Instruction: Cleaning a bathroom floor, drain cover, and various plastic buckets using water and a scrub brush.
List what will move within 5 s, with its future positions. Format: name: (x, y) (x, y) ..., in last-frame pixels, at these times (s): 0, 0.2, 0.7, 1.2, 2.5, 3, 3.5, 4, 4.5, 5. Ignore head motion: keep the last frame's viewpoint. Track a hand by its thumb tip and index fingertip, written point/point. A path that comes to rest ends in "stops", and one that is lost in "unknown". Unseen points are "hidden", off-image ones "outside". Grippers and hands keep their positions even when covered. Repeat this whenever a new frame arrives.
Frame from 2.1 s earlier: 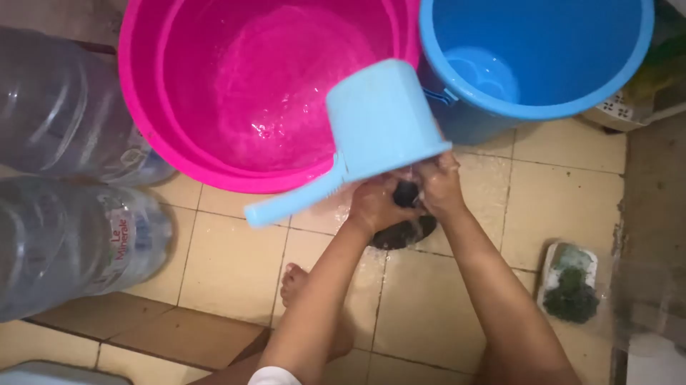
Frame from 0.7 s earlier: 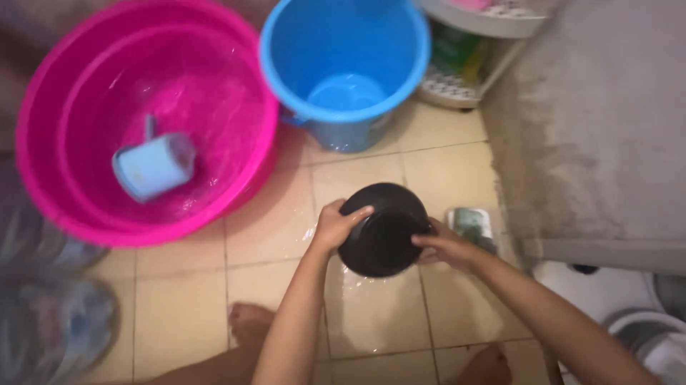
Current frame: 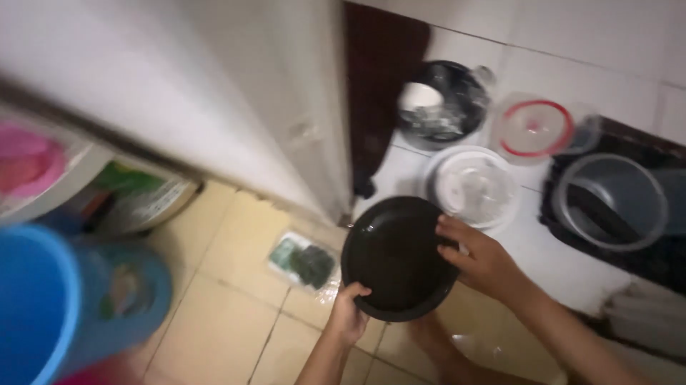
round black bowl: (401, 258) (459, 201) (651, 124) outside hidden hidden hidden hidden hidden hidden
round clear plastic tub: (611, 202) (611, 202) (611, 202) outside outside hidden hidden hidden hidden hidden
small clear rectangular sponge box: (302, 262) (302, 262) (302, 262) (302, 262) (302, 262) (302, 262) (302, 262) (268, 284) (185, 381) hidden
dark green scourer and sponge: (308, 263) (308, 263) (308, 263) (308, 263) (308, 263) (308, 263) (308, 263) (271, 286) (187, 383) hidden
left hand: (367, 289)/(377, 267) (420, 239)/(409, 205) (600, 147)/(584, 113) (651, 126)/(635, 95) (625, 118)/(617, 126) (377, 217)/(377, 210) (285, 286)/(285, 284) (254, 313)/(249, 316) outside outside
right hand: (444, 254)/(441, 245) (550, 214)/(544, 191) outside outside outside (417, 209)/(403, 205) (341, 225)/(341, 221) (268, 296)/(253, 282) outside outside

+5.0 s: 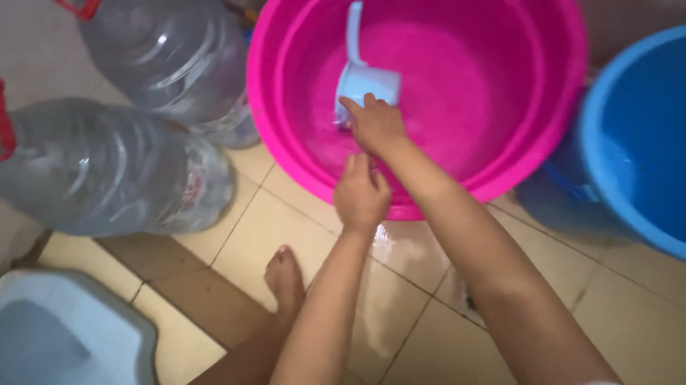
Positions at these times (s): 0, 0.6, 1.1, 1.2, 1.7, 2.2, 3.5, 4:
light blue heart-shaped water dipper: (368, 91) (386, 112) (440, 89) (464, 95) (550, 159) (556, 183) (446, 123) (440, 141)
small clear rectangular sponge box: hidden hidden (517, 264) (517, 264) (522, 276) (494, 277) stops
dark green scourer and sponge: hidden hidden (518, 270) (518, 270) hidden hidden (473, 276) (481, 267)
left hand: (378, 174)/(372, 165) (374, 173)/(368, 165) (415, 168)/(405, 161) (435, 174)/(429, 166) (524, 279)/(528, 255) (517, 299)/(500, 268) (481, 285)/(469, 267) (489, 280)/(477, 258)
right hand: (348, 124)/(341, 96) (413, 109)/(441, 84) (450, 132)/(445, 128) (476, 139)/(469, 131) (570, 206)/(566, 184) (567, 229)/(562, 210) (462, 148)/(458, 102) (463, 169)/(461, 139)

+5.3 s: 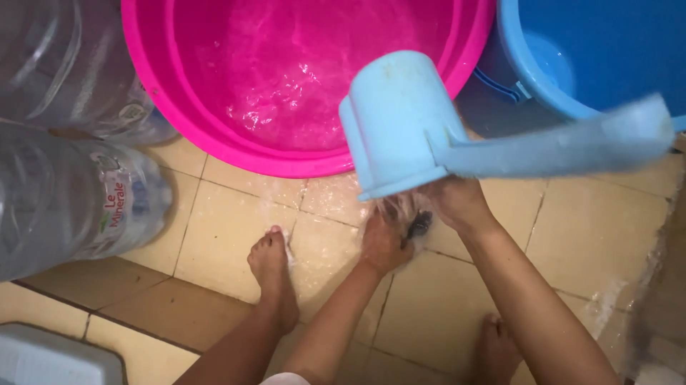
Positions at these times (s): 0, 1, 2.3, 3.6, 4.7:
light blue heart-shaped water dipper: (405, 126) (330, 94) stops
small clear rectangular sponge box: (405, 219) (406, 205) (471, 237) (470, 219) (472, 237)
dark green scourer and sponge: (417, 226) hidden (460, 250) (472, 223) (473, 239)
clear rectangular plastic lid: hidden hidden hidden (603, 246) (485, 238)
left hand: (408, 242)/(393, 197) (410, 230)/(420, 219) (427, 222)/(462, 228) (468, 227)/(459, 199) (431, 229)/(441, 212)
right hand: (423, 170)/(425, 148) (513, 174)/(520, 161) (580, 311)/(646, 336) (616, 254)/(623, 243) (477, 283)/(474, 264)

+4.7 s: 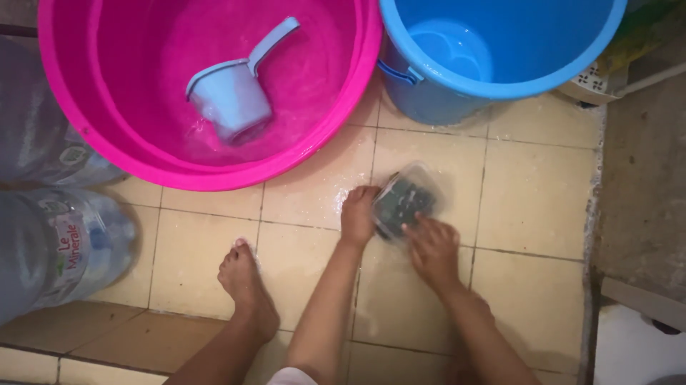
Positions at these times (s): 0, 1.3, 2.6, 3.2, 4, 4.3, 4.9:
small clear rectangular sponge box: (405, 205) (417, 219) (443, 192) (617, 179) (443, 111) stops
dark green scourer and sponge: (403, 206) (412, 221) (444, 192) (623, 180) (582, 170) (582, 170) hidden
clear rectangular plastic lid: (413, 203) (421, 215) (444, 189) (619, 177) (434, 99) stops
left hand: (369, 205)/(375, 189) (404, 213)/(401, 187) (419, 191)/(414, 176) (444, 181)/(448, 160) (338, 133)/(315, 119) (151, 130)/(121, 104) (64, 133)/outside
right hand: (415, 245)/(407, 227) (383, 246)/(418, 208) (421, 216)/(432, 185) (539, 204)/(584, 165) (312, 113)/(303, 97) (215, 78)/(198, 53) (205, 78)/(210, 60)

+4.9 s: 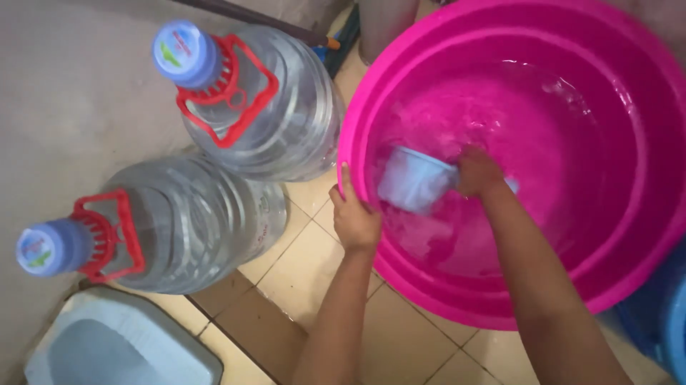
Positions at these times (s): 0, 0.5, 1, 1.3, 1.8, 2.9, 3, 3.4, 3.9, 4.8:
light blue heart-shaped water dipper: (418, 180) (445, 157) (484, 76) outside (587, 132) (419, 62) (419, 17) (411, 51) (543, 214) (361, 137)
left hand: (369, 208)/(341, 165) (365, 206)/(338, 163) (381, 42)/(391, 38) outside outside (291, 26)/(256, 7) (292, 22)/(258, 6) (297, 28)/(248, 1) (286, 28)/(251, 9) (254, 197)/(252, 166)
right hand: (457, 184)/(466, 169) (443, 209)/(454, 208) (462, 151)/(476, 154) outside (563, 185)/(592, 182) (351, 108)/(362, 109) (320, 52)/(340, 61) (346, 72)/(368, 56) (494, 226)/(505, 234) (353, 235)/(377, 236)

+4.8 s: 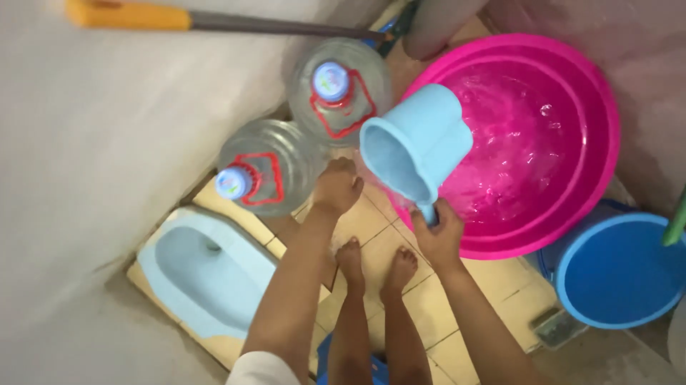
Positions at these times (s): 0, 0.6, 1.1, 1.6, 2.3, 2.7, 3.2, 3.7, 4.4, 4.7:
light blue heart-shaped water dipper: (416, 144) (336, 203) (513, 190) (447, 167) (633, 220) outside outside outside outside outside
left hand: (358, 175)/(357, 157) (329, 185)/(326, 183) (379, 175)/(375, 182) (392, 188)/(388, 184) (553, 266)/(556, 241) outside/(621, 365) outside outside outside outside
right hand: (415, 208)/(425, 210) (368, 247)/(373, 235) (487, 221)/(503, 219) (435, 200)/(451, 195) (596, 295)/(612, 274) outside outside outside outside outside

